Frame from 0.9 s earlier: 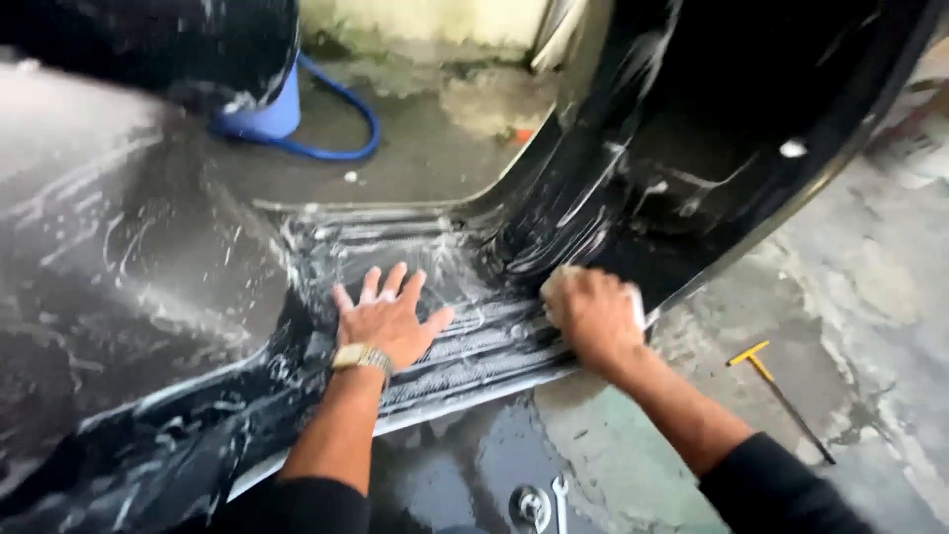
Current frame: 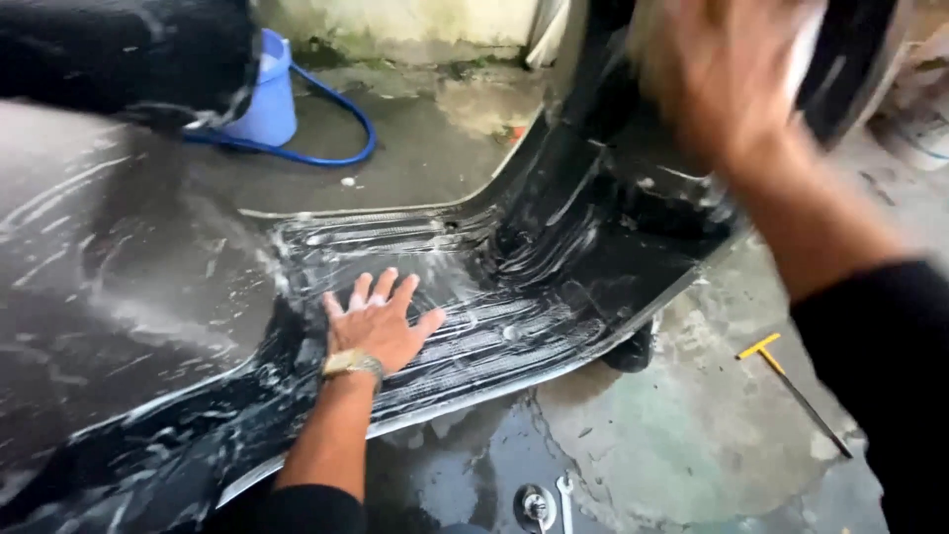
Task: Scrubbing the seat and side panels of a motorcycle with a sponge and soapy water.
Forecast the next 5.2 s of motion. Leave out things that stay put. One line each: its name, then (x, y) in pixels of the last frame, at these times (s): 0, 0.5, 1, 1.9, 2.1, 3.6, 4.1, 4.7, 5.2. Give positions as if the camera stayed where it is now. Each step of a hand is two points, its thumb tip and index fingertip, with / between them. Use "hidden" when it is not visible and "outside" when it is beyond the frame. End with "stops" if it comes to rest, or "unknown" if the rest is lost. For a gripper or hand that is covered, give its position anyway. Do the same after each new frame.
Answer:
soapy yellowish sponge: (544, 301) (532, 308) (447, 355) (414, 322) (250, 318) outside (274, 226) (433, 348) (603, 267)
left hand: (439, 306)/(413, 277) (430, 302)/(417, 276) (411, 383)/(390, 335) (397, 391)/(377, 403) (305, 430)/(293, 424) (238, 453)/(234, 419) (245, 440)/(238, 409) (240, 448)/(248, 418) (234, 451)/(248, 423)

